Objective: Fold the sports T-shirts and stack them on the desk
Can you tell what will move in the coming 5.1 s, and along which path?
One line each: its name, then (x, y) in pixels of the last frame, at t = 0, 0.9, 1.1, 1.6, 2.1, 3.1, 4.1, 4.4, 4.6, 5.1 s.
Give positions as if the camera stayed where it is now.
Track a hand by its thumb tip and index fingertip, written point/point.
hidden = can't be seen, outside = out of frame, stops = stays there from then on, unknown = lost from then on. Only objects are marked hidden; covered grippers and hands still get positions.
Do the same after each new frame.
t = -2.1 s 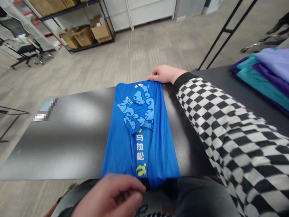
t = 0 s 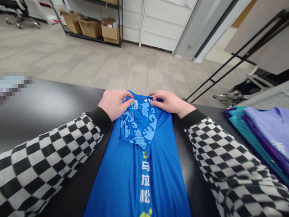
blue Yantai Marathon T-shirt: (140, 160) (144, 157) (143, 158) (142, 159) (143, 159) (142, 151) (142, 155) stops
left hand: (133, 100)/(132, 100) (143, 154)/(136, 155) (141, 149)/(132, 150) (136, 152)/(128, 155) (146, 150)/(135, 150) (134, 112)/(136, 102) (130, 87)/(129, 84) (120, 108)/(124, 103) (90, 130)/(96, 122) outside
right hand: (150, 104)/(154, 105) (150, 102)/(154, 103) (151, 102)/(155, 103) (151, 101)/(155, 103) (172, 80)/(169, 90) (161, 91)/(159, 91) (163, 89)/(162, 85) (169, 99)/(166, 94) (188, 125)/(181, 119) outside

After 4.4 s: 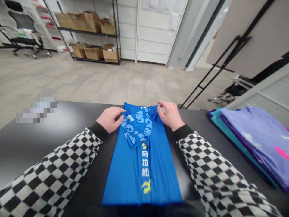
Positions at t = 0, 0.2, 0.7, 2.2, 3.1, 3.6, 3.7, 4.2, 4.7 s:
blue Yantai Marathon T-shirt: (143, 158) (143, 158) (143, 158) (144, 152) (141, 176) outside outside outside hidden
left hand: (124, 117)/(126, 113) (104, 134)/(107, 129) outside (132, 206)/(128, 199) outside outside outside outside unknown
right hand: (159, 107)/(157, 104) (174, 125)/(169, 122) outside (156, 209)/(155, 207) outside outside outside outside unknown

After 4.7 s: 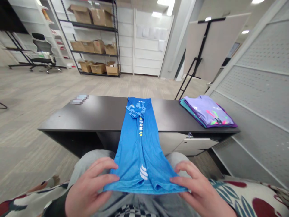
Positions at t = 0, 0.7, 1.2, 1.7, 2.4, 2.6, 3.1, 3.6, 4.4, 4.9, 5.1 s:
blue Yantai Marathon T-shirt: (140, 139) (141, 112) (140, 118) (140, 116) (140, 110) (140, 110) (140, 117) (141, 145) (140, 128) (142, 127) (140, 125)
left hand: (108, 182)/(119, 180) (131, 89)/(131, 91) (130, 97)/(131, 93) (130, 96)/(132, 92) (129, 116)/(131, 109) (128, 127)/(132, 120) (122, 132)/(126, 131) (107, 160)/(111, 163) (127, 103)/(127, 106) (133, 101)/(133, 102) (134, 98)/(132, 97)
right hand: (179, 186)/(168, 181) (153, 91)/(151, 93) (147, 97)/(149, 95) (150, 96)/(149, 93) (149, 113)/(148, 110) (149, 126)/(147, 120) (157, 133)/(153, 132) (176, 163)/(173, 165) (158, 108)/(157, 109) (155, 105)/(156, 105) (155, 101)/(155, 101)

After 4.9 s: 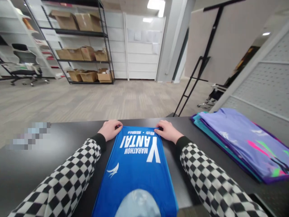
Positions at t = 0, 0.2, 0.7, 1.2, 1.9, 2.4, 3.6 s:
blue Yantai Marathon T-shirt: (138, 169) (136, 162) (142, 149) (174, 150) (180, 156) outside (239, 133)
left hand: (122, 126)/(122, 127) (124, 120)/(121, 117) (104, 120)/(108, 117) (88, 155)/(91, 150) (178, 208)/(187, 201) unknown
right hand: (155, 129)/(157, 130) (155, 122)/(156, 122) (153, 127)/(151, 123) (220, 184)/(205, 173) (246, 209)/(230, 200) unknown

